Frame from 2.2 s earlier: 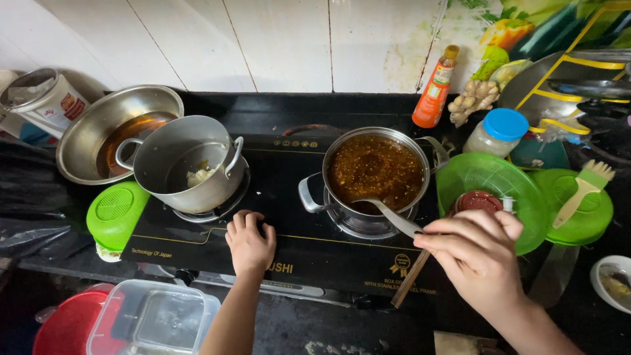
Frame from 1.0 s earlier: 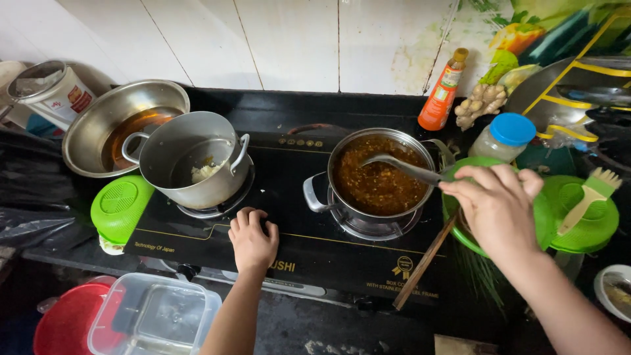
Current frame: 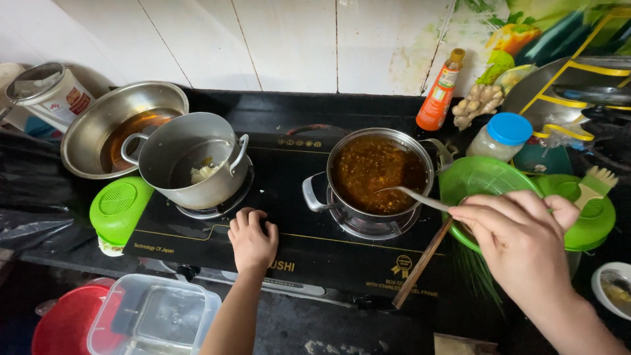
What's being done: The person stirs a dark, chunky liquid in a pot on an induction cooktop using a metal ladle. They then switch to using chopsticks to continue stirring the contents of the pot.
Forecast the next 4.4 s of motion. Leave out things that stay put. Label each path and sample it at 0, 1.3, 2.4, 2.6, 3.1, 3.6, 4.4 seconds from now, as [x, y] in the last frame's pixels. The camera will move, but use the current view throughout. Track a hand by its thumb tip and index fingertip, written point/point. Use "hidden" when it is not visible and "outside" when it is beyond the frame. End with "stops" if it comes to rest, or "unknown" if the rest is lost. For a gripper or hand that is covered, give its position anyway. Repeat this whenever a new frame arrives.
metal ladle: [419, 197] [400, 172] [439, 184] [438, 186] [435, 188] [421, 186] [424, 192]
right hand: [464, 212]/[453, 212] [446, 191]/[434, 188] [475, 184]/[473, 173] [476, 184]/[472, 177] [486, 190]/[477, 181] [492, 202]/[486, 194] [465, 239]/[468, 239]

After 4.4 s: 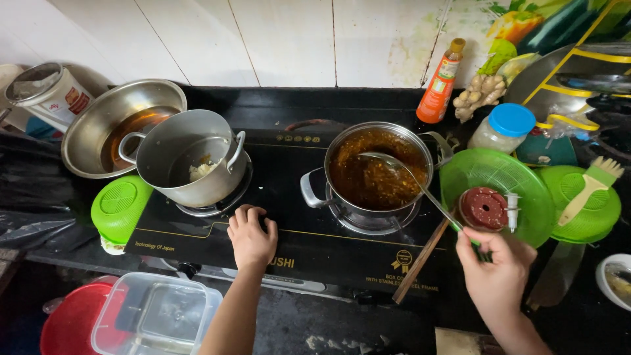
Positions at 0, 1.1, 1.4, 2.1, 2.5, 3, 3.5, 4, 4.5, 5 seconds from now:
metal ladle: [422, 187] [432, 173] [421, 165] [427, 160] [432, 167] [445, 169] [442, 207] outside outside outside
right hand: [464, 235]/[467, 234] [450, 163]/[454, 160] [431, 151]/[432, 144] [464, 184]/[463, 177] [479, 195]/[479, 196] [503, 212]/[511, 207] [521, 247]/[516, 256] outside outside outside

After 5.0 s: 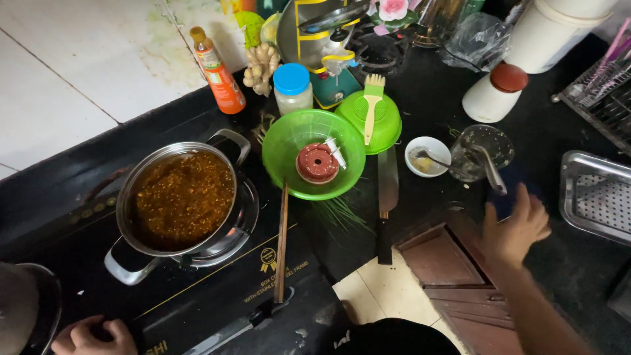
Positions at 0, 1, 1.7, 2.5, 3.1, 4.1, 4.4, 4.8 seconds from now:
pair of wooden chopsticks: [282, 243] [278, 170] [187, 216] [221, 183] [197, 176] [194, 179] [225, 188] [177, 215]
right hand: [489, 208]/[521, 185] [316, 207]/[302, 215] [164, 220]/[154, 217] [201, 182]/[194, 176] [181, 172]/[172, 165] [176, 177]/[167, 174] [206, 182]/[199, 171] [156, 216]/[147, 203]

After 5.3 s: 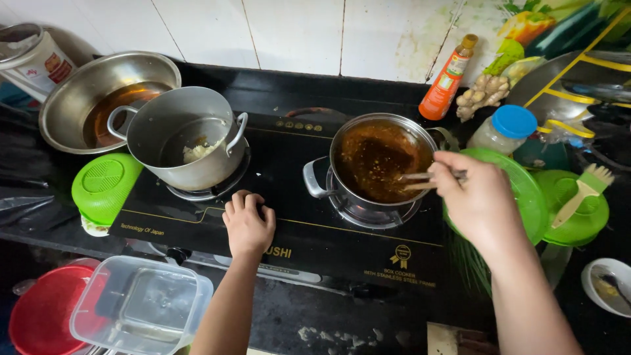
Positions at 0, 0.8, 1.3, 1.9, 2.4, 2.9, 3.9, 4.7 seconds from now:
pair of wooden chopsticks: [428, 180] [399, 172] [410, 170] [417, 182] [474, 178] [486, 180] stops
right hand: [436, 167]/[434, 157] [405, 158]/[402, 149] [417, 158]/[415, 150] [421, 167]/[419, 157] [499, 170]/[500, 155] [514, 171]/[515, 155] [510, 172]/[511, 157] [499, 173]/[501, 158]

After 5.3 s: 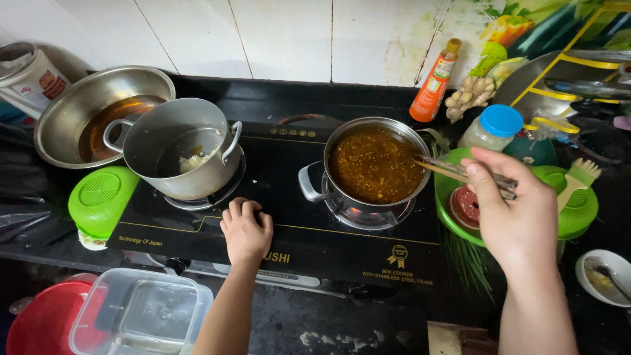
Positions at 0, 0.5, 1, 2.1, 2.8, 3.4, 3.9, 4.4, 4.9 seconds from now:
pair of wooden chopsticks: [459, 174] [437, 167] [389, 178] [426, 172] [401, 151] [407, 186] [387, 157] [431, 171] [374, 187]
right hand: [472, 167]/[471, 151] [439, 157]/[439, 144] [393, 162]/[394, 149] [431, 157]/[430, 145] [409, 140]/[410, 131] [411, 173]/[409, 161] [392, 150]/[391, 139] [438, 158]/[435, 149] [376, 179]/[370, 169]

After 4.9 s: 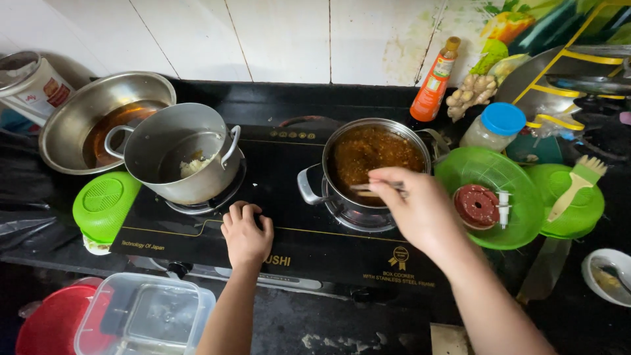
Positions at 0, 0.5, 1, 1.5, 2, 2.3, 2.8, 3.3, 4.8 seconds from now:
pair of wooden chopsticks: [373, 189] [408, 155] [425, 184] [452, 184] [450, 185] [433, 191] [435, 191] [438, 189] [437, 196]
right hand: [374, 181]/[368, 170] [403, 153]/[404, 147] [430, 180]/[426, 170] [470, 182]/[467, 169] [462, 184]/[457, 171] [447, 183]/[443, 173] [450, 183]/[445, 173] [454, 183]/[449, 173] [459, 185]/[455, 172]

